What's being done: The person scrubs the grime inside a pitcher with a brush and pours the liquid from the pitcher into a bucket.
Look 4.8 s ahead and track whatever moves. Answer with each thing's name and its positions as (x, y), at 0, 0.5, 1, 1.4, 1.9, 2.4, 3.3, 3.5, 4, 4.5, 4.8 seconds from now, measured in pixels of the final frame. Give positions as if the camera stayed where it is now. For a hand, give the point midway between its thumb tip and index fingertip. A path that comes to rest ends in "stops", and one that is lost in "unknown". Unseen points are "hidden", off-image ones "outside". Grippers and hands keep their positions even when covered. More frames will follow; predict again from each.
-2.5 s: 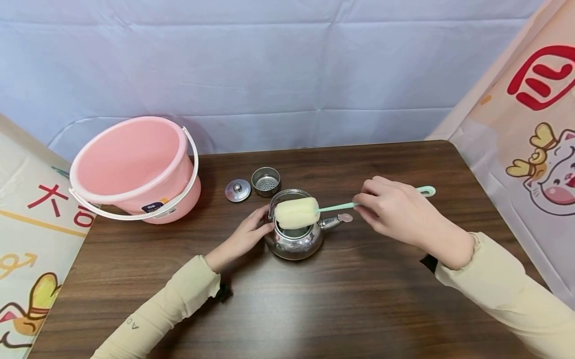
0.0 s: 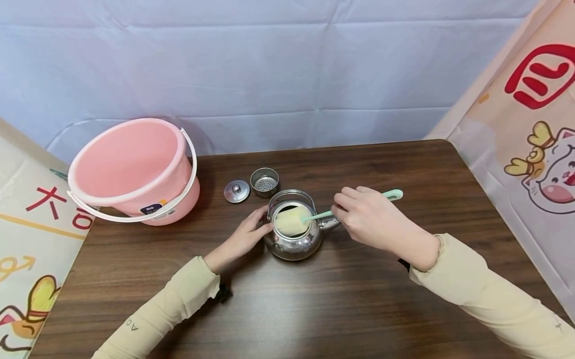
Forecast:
sponge brush with green handle: (324, 214) (319, 212) (315, 211) (317, 211) (322, 212) (324, 217) (313, 221) (312, 219) (317, 211) (321, 212) (323, 216)
right hand: (347, 207) (337, 205) (335, 203) (337, 203) (341, 205) (347, 209) (335, 213) (336, 211) (340, 206) (340, 207) (344, 211)

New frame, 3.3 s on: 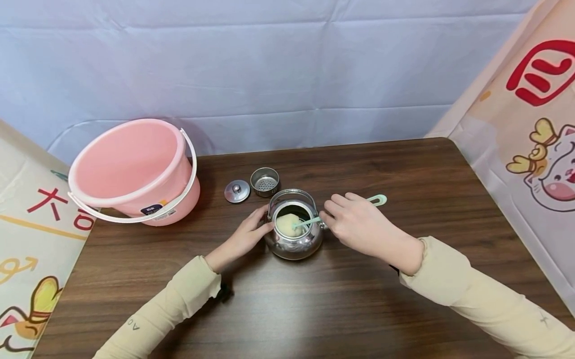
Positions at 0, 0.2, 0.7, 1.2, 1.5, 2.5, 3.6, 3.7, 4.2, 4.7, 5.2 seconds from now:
right hand: (335, 213) (336, 211) (340, 206) (341, 206) (345, 211) (336, 216) (337, 206) (338, 207) (345, 213) (348, 219) (338, 222)

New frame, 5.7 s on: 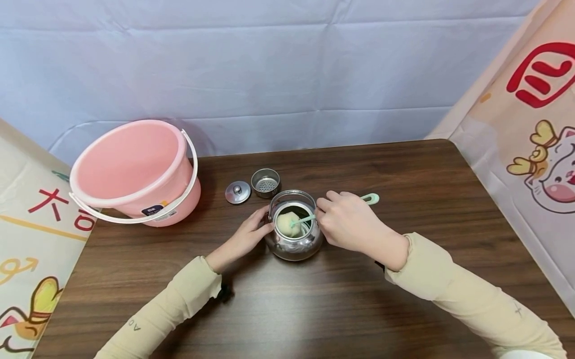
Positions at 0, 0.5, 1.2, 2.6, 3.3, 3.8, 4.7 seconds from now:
sponge brush with green handle: (309, 218) (315, 211) (321, 215) (309, 220) (312, 213) (317, 212) (323, 220)
right hand: (332, 215) (341, 210) (347, 215) (333, 220) (336, 212) (343, 212) (349, 222)

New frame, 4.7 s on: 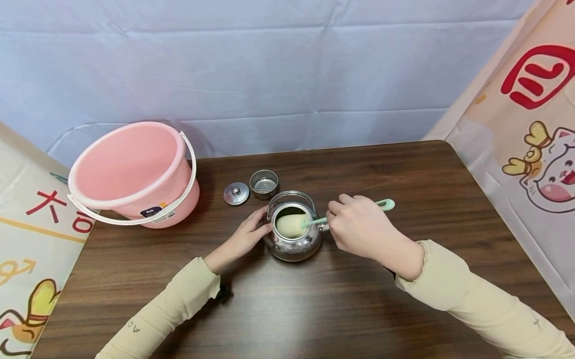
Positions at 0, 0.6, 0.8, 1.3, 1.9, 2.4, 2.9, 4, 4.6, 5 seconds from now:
sponge brush with green handle: (321, 220) (315, 225) (312, 225) (307, 219) (313, 213) (319, 214) (322, 219) (311, 221) (311, 213) (314, 212)
right hand: (347, 222) (341, 226) (337, 225) (333, 217) (339, 214) (345, 216) (351, 223) (339, 221) (339, 214) (343, 213)

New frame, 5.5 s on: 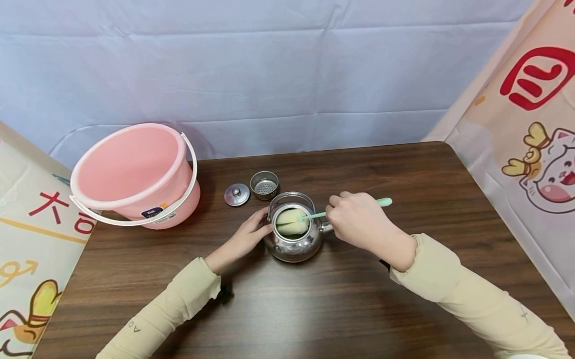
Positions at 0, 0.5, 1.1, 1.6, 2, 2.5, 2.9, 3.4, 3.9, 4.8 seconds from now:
sponge brush with green handle: (319, 214) (321, 220) (318, 224) (311, 224) (308, 219) (310, 213) (314, 214) (318, 216) (320, 220) (311, 225)
right hand: (349, 216) (352, 221) (348, 225) (338, 224) (336, 219) (338, 213) (344, 215) (347, 218) (351, 222) (339, 225)

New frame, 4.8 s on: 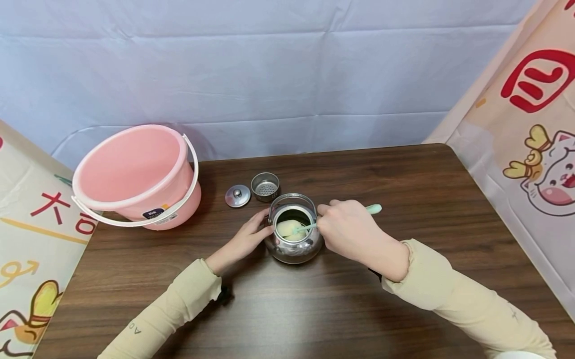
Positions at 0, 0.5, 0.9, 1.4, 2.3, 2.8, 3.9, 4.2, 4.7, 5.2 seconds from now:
sponge brush with green handle: (312, 226) (310, 217) (314, 215) (321, 218) (317, 224) (324, 222) (334, 212) (342, 205) (349, 189) (366, 172)
right hand: (340, 226) (340, 219) (344, 219) (351, 223) (347, 225) (352, 223) (361, 214) (367, 206) (373, 189) (393, 176)

